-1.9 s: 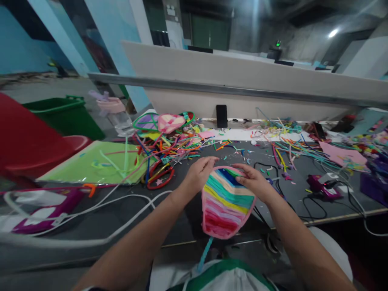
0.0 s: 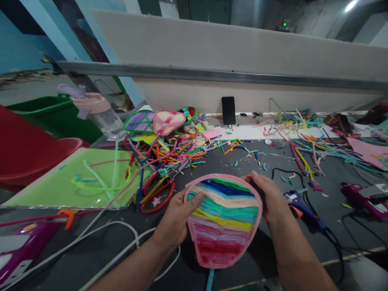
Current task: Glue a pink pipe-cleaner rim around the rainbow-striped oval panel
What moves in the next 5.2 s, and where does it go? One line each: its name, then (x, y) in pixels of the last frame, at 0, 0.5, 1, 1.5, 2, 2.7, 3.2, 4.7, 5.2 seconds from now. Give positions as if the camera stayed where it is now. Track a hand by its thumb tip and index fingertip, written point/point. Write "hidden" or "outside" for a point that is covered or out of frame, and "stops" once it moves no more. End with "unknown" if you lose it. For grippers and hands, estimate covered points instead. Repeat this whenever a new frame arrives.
rainbow-striped pipe-cleaner panel with pink rim: (223, 220) (228, 226) (222, 224) (217, 226) (219, 239) (220, 241) (220, 243) (220, 253) (222, 248)
left hand: (207, 194)/(209, 190) (213, 200)/(212, 197) (211, 196)/(213, 189) (210, 195)/(212, 187) (216, 203)/(219, 197) (209, 199)/(211, 193) (212, 200)/(213, 196) (214, 206)/(212, 204) (215, 204)/(214, 202)
right hand: (249, 173)/(240, 182) (240, 183)/(242, 185) (244, 174)/(239, 176) (230, 186)/(228, 189) (228, 192)/(222, 178) (229, 193)/(220, 191) (227, 198)/(217, 190) (227, 201)/(215, 201) (225, 200)/(215, 199)

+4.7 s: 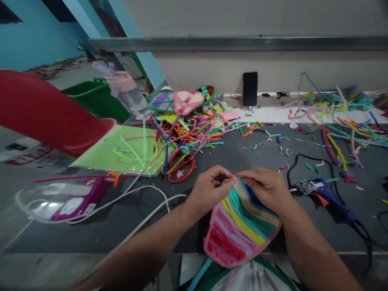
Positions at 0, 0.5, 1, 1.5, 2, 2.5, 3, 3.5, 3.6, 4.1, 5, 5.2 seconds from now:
rainbow-striped pipe-cleaner panel with pink rim: (239, 223) (240, 219) (241, 221) (249, 179) (245, 167) (239, 169) (238, 172) (237, 174) (237, 174) (238, 176) (245, 159) (243, 159)
left hand: (235, 182)/(232, 180) (235, 181)/(233, 179) (235, 180)/(233, 182) (218, 160)/(222, 156) (231, 171)/(231, 159) (226, 167)/(225, 155) (221, 162)/(221, 153) (212, 154)/(217, 149) (211, 153)/(217, 149) (211, 153)/(217, 149) (245, 188)/(241, 170) (246, 188)/(239, 168)
right hand: (246, 179)/(235, 178) (244, 179)/(235, 177) (243, 180)/(235, 178) (274, 156)/(273, 150) (283, 153)/(281, 145) (273, 152)/(268, 152) (277, 151)/(273, 154) (268, 156)/(266, 154) (270, 156)/(268, 155) (270, 155)/(268, 158) (273, 153)/(268, 149) (271, 154)/(264, 150)

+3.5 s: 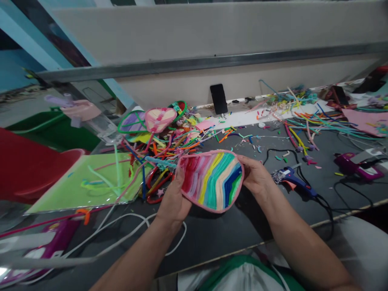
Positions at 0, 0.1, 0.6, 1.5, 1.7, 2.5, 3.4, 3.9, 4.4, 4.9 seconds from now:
rainbow-striped pipe-cleaner panel with pink rim: (212, 179) (211, 179) (212, 181) (216, 164) (215, 164) (242, 187) (246, 196) (244, 197) (240, 188) (239, 194)
left hand: (183, 166)/(189, 160) (183, 166)/(189, 160) (183, 165)/(190, 160) (219, 190)/(216, 175) (220, 190)/(215, 174) (216, 182)/(216, 166) (224, 182)/(225, 180) (222, 187)/(226, 185) (219, 191)/(225, 189) (217, 194)/(224, 193)
right hand: (237, 157)/(235, 156) (238, 156)/(236, 156) (238, 156)/(237, 158) (238, 154)/(235, 151) (237, 155)/(232, 152) (263, 175)/(255, 172) (273, 186)/(264, 184) (272, 190)/(260, 186) (272, 190)/(259, 178) (268, 197)/(254, 191)

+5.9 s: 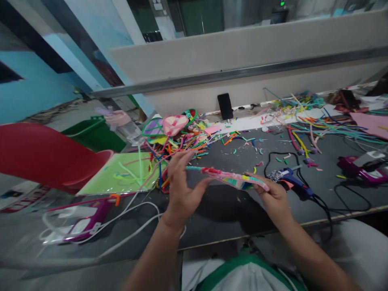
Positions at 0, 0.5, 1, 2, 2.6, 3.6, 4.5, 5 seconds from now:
rainbow-striped pipe-cleaner panel with pink rim: (233, 179) (233, 178) (219, 214) (230, 212) (233, 213) (235, 220) stops
blue hot glue gun: (290, 179) (290, 179) (290, 179) (286, 178) (292, 166) (270, 180) (267, 184) (269, 187)
right hand: (253, 186)/(247, 177) (250, 187)/(246, 177) (251, 218)/(238, 205) (291, 187)/(293, 181) (294, 178)/(297, 169) (281, 197)/(267, 175) (276, 197)/(268, 193) (277, 199)/(265, 185)

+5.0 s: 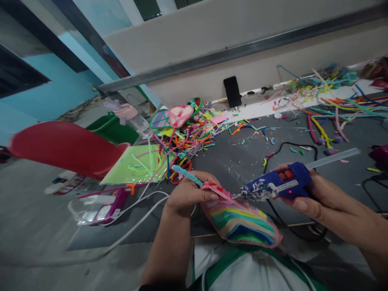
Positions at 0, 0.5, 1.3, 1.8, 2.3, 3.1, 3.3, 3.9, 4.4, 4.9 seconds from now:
blue hot glue gun: (281, 184) (284, 184) (282, 187) (284, 188) (292, 187) (291, 188) (294, 188) (298, 187) (300, 190) (307, 192)
left hand: (217, 201)/(217, 192) (215, 201)/(215, 193) (215, 199)/(215, 192) (213, 199)/(214, 191) (213, 199)/(215, 191) (213, 197)/(214, 190) (213, 197)/(214, 190) stops
right hand: (292, 199)/(276, 181) (296, 203)/(276, 178) (294, 206)/(275, 179) (296, 205)/(278, 179) (304, 207)/(286, 175) (303, 206)/(285, 174) (304, 205)/(287, 174) (312, 207)/(292, 182) (312, 210)/(293, 187) (320, 212)/(299, 192)

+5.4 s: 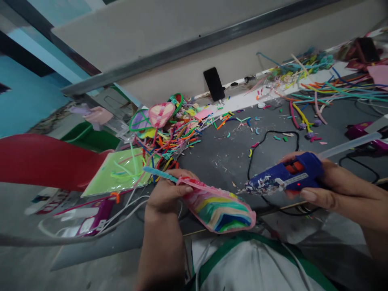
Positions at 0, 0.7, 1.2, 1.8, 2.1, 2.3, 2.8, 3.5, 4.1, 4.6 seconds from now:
blue hot glue gun: (289, 175) (294, 181) (294, 184) (293, 181) (290, 180) (288, 179) (285, 173) (286, 177) (289, 180) (291, 183)
right hand: (301, 194)/(281, 176) (310, 197)/(288, 169) (311, 200)/(288, 175) (310, 199)/(295, 195) (304, 195)/(294, 194) (302, 195)/(297, 197) (297, 188)/(288, 185) (300, 192)/(283, 185) (304, 195)/(287, 188) (307, 196)/(284, 173)

